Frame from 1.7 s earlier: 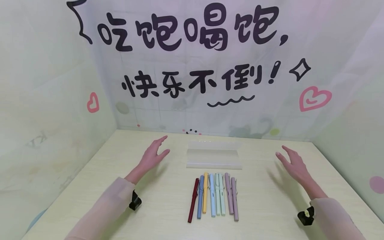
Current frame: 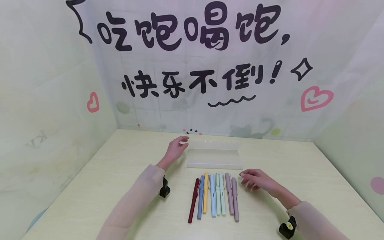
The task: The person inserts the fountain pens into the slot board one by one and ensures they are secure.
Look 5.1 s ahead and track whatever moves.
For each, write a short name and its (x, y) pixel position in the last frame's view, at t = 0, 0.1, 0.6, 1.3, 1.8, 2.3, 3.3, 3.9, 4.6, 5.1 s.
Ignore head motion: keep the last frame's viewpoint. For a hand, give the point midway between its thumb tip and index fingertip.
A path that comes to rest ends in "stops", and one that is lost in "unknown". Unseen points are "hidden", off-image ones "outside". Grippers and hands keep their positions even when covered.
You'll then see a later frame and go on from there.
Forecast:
mauve fountain pen: (235, 199) (235, 199) (235, 199) (235, 199) (234, 200) (235, 200) (239, 195) (241, 188) (243, 164) (243, 152)
right hand: (236, 175) (235, 176) (231, 178) (226, 180) (224, 180) (223, 180) (228, 173) (230, 165) (236, 145) (238, 134)

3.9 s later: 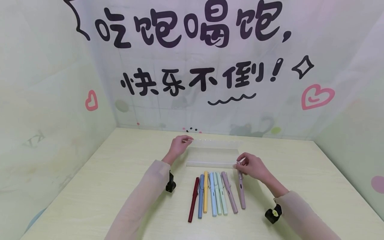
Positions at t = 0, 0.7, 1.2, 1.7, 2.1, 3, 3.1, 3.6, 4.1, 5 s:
mauve fountain pen: (241, 187) (244, 162) (244, 151) (243, 144) (243, 142) (241, 147) stops
right hand: (230, 164) (236, 143) (238, 133) (239, 127) (239, 127) (235, 134) stops

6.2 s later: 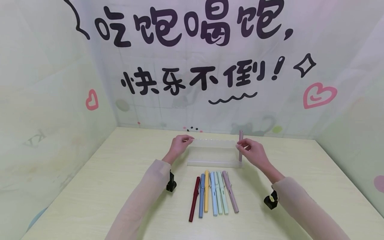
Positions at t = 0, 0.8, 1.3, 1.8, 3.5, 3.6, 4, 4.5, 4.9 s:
mauve fountain pen: (230, 192) (230, 192) (230, 192) (231, 192) (238, 182) (238, 179) (238, 162) (238, 150) (239, 144)
right hand: (232, 145) (223, 168) (219, 173) (219, 174) (224, 162) (225, 160) (229, 144) (232, 132) (235, 127)

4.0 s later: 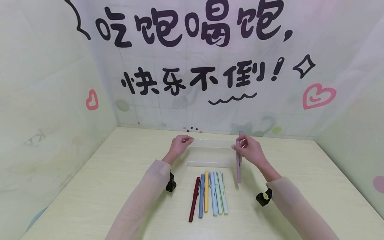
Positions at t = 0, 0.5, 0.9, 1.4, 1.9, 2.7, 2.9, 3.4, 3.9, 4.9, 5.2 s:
mauve fountain pen: (238, 162) (238, 150) (239, 144) (239, 143) (237, 146) stops
right hand: (229, 144) (232, 132) (234, 127) (234, 128) (231, 131) (230, 134) (230, 133) (228, 133) (228, 132) (227, 141) (225, 148)

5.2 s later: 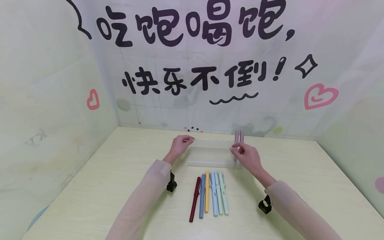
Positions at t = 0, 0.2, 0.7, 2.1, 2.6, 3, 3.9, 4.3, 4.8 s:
mint green fountain pen: (224, 193) (224, 193) (224, 193) (225, 194) (232, 193) (234, 194) (235, 191) (233, 186) (234, 174)
right hand: (226, 148) (222, 155) (216, 169) (216, 175) (221, 173) (222, 173) (219, 169) (220, 164) (224, 153)

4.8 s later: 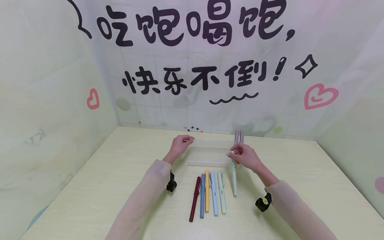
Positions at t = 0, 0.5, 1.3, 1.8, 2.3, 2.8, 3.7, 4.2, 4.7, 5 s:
mint green fountain pen: (234, 174) (236, 159) (235, 143) (235, 143) (233, 145) stops
right hand: (224, 153) (229, 138) (232, 125) (231, 127) (228, 131) stops

